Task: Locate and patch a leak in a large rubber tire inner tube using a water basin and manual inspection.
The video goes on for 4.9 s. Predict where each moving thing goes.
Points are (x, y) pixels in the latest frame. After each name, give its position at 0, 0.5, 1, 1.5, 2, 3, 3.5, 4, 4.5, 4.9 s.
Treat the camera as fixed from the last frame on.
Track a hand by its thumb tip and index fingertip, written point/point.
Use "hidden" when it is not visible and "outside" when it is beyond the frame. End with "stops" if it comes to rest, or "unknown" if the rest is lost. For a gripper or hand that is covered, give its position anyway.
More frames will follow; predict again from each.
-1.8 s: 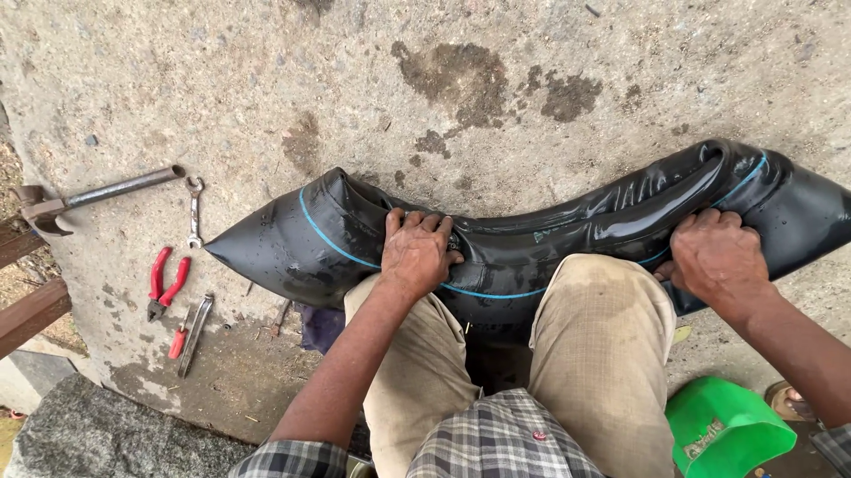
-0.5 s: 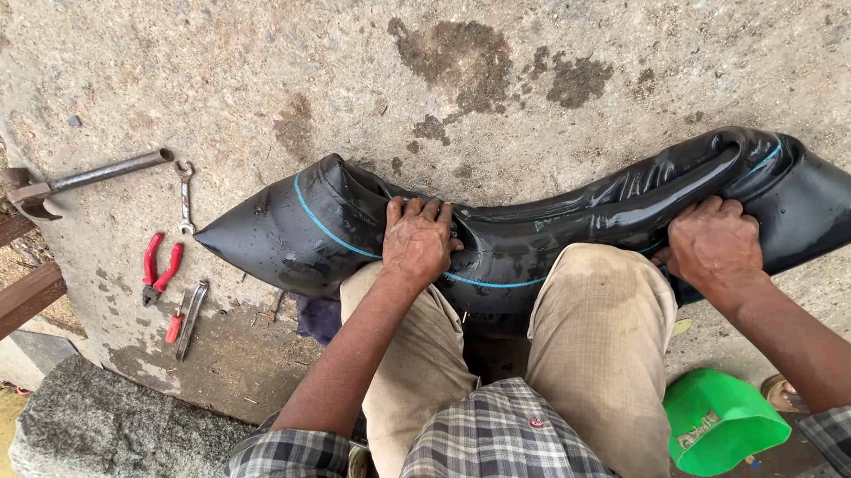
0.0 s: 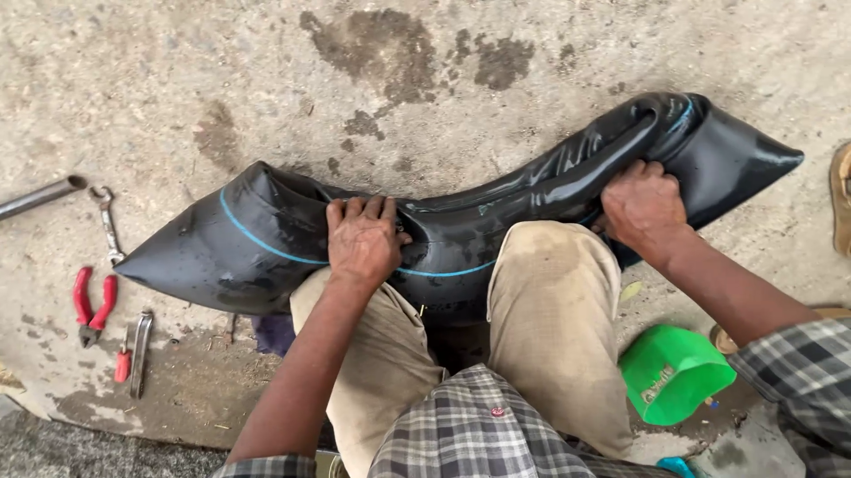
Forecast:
right hand: (617, 216)/(634, 190) (617, 214)/(634, 189) (609, 211)/(630, 189) (602, 219)/(631, 192) (604, 215)/(626, 190) (607, 214)/(628, 193) (606, 221)/(630, 196) (607, 224)/(629, 205) (606, 233)/(629, 214) (613, 234)/(631, 220)

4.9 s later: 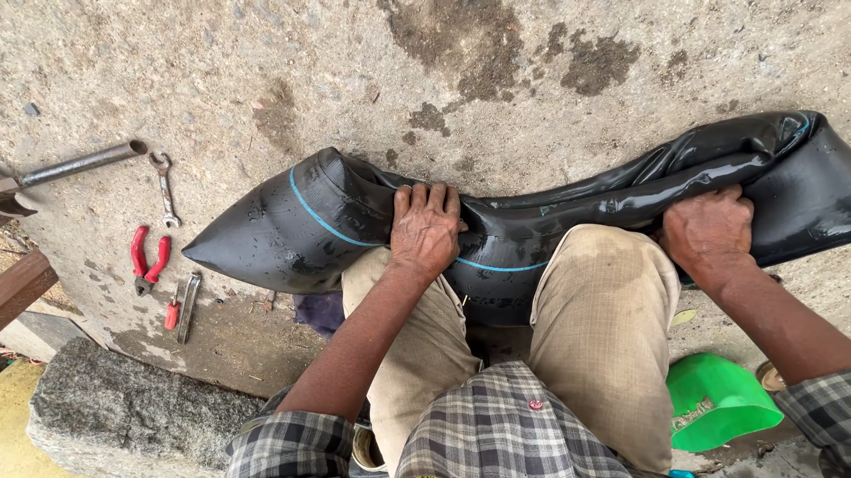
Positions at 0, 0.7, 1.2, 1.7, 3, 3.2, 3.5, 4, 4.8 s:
left hand: (463, 223)/(449, 189) (463, 223)/(452, 189) (462, 223)/(452, 192) (457, 225)/(451, 194) (455, 217)/(457, 203) (457, 216)/(458, 201) (456, 216)/(458, 201) (461, 216)/(459, 201) (467, 216)/(465, 202)
right hand: (674, 229)/(696, 216) (677, 229)/(695, 216) (677, 225)/(694, 217) (676, 223)/(691, 211) (682, 217)/(695, 210) stops

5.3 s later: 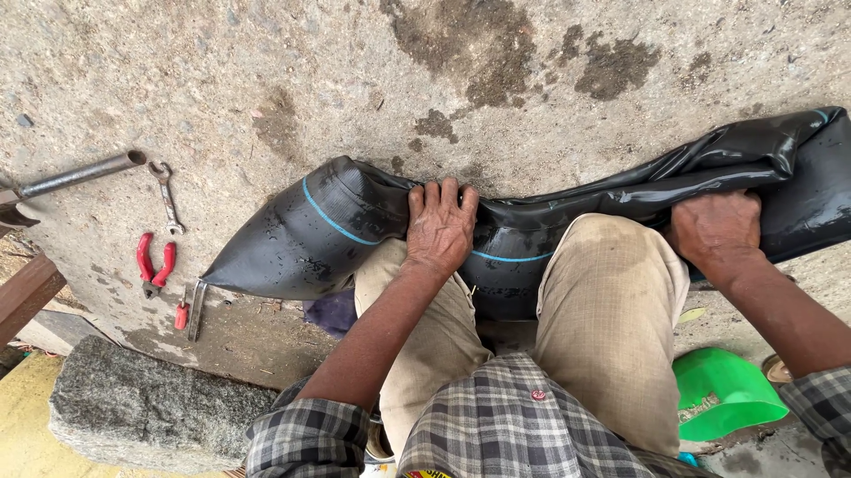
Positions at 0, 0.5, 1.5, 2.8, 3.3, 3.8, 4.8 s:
black rubber inner tube with blue stripe: (540, 230) (540, 232) (536, 233) (524, 374) stops
left hand: (467, 208)/(467, 194) (466, 210)/(466, 197) (464, 207)/(466, 194) (446, 342)/(451, 326) (389, 403)/(377, 377) (368, 388)/(343, 364) (353, 360)/(338, 336)
right hand: (683, 224)/(691, 216) (684, 224)/(693, 215) (692, 209)/(702, 201) (839, 232)/outside outside outside (609, 219)/(592, 187)

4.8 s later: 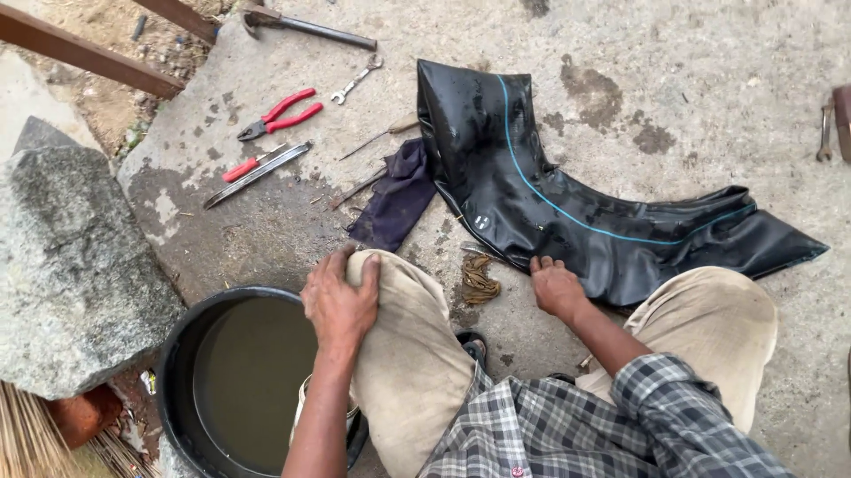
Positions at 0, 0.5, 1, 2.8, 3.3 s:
dark gray striped cloth: hidden outside outside hidden (842, 307)
left hand: (373, 259)/(350, 247) (403, 252)/(379, 237) (482, 142)/(459, 122) (388, 240)/(370, 223) (387, 299)/(359, 280)
right hand: (544, 282)/(537, 260) (663, 261)/(659, 245) (660, 142)/(665, 134) unknown

